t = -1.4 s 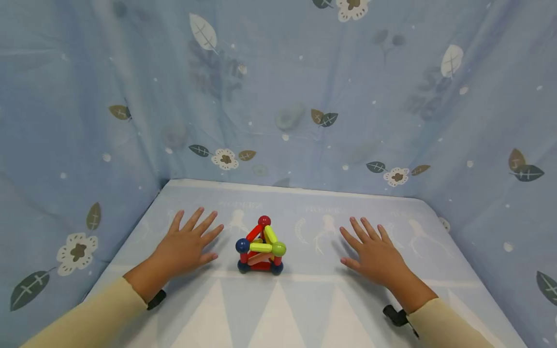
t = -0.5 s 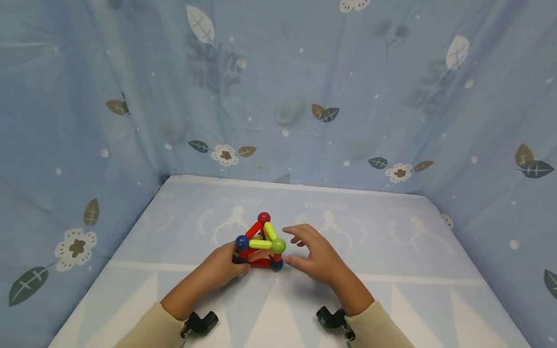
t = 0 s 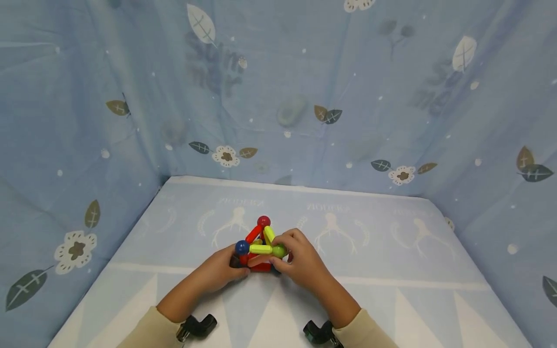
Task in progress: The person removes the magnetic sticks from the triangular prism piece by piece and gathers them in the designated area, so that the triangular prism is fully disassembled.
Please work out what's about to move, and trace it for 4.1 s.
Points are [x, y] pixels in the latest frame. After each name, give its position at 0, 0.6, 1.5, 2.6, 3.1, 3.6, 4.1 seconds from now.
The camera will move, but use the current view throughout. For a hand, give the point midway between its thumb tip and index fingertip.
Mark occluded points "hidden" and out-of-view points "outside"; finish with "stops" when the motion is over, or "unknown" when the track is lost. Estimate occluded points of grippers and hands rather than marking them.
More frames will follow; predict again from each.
green magnetic ball: [279, 250] [279, 249] [279, 251] [282, 254] [286, 251] [299, 238] [309, 228]
right hand: [268, 254] [268, 252] [268, 253] [270, 255] [273, 251] [288, 239] [302, 229]

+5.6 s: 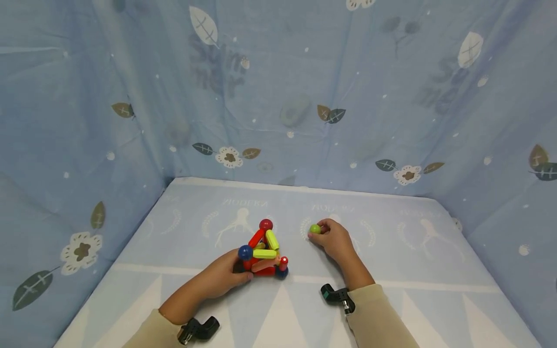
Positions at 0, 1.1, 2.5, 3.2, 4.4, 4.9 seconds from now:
short red magnetic stick: [284, 263] [284, 263] [284, 263] [295, 258] [343, 233] [343, 235]
right hand: [310, 231] [289, 259] [277, 270] [287, 263] [341, 237] [343, 236]

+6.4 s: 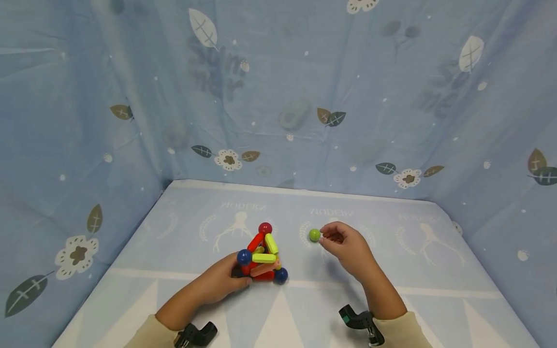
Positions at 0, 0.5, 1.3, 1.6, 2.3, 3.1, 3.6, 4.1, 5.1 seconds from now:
long pink magnetic stick: [265, 268] [265, 268] [266, 269] [267, 269] [271, 268] [309, 244] [346, 231] [374, 233] [381, 240]
right hand: [318, 238] [276, 260] [276, 267] [276, 267] [278, 266] [316, 242] [354, 228] [384, 231] [393, 238]

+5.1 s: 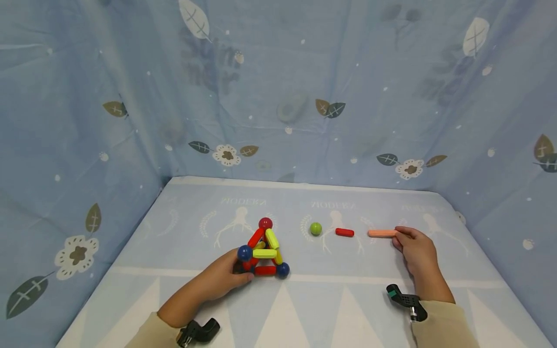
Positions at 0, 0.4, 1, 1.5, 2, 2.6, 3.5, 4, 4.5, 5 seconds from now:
short lime magnetic stick: [265, 253] [265, 253] [265, 253] [265, 253] [265, 253] [265, 253] [263, 257] [260, 262] [256, 265] [255, 270]
right hand: [395, 231] [395, 232] [395, 233] [390, 222] [332, 230] [280, 248] [268, 261] [261, 267] [256, 271] [257, 274]

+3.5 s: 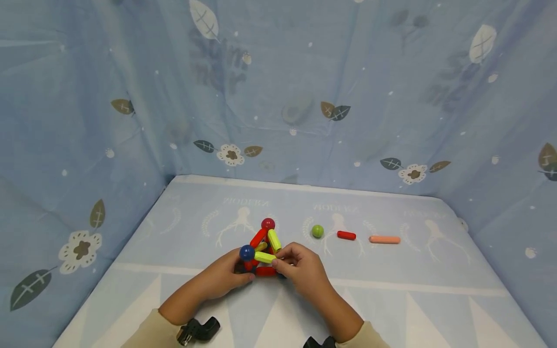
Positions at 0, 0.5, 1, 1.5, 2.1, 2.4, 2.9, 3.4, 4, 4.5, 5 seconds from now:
short lime magnetic stick: [265, 257] [262, 262] [258, 265] [257, 270] [280, 265] [303, 257] [341, 248] [349, 242] stops
right hand: [270, 261] [263, 267] [258, 271] [259, 274] [283, 268] [306, 259] [344, 249] [353, 243] [353, 242] [353, 240] [304, 250]

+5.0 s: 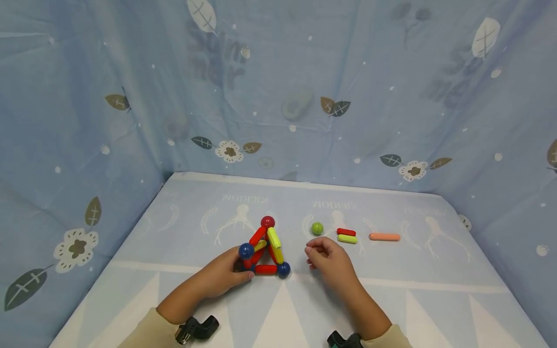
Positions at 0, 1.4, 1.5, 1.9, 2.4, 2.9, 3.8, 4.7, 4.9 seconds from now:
short lime magnetic stick: [273, 237] [274, 238] [274, 238] [280, 240] [304, 232] [340, 222] [349, 226] stops
right hand: [304, 248] [274, 245] [274, 245] [282, 244] [305, 234] [342, 223] [353, 225] stops

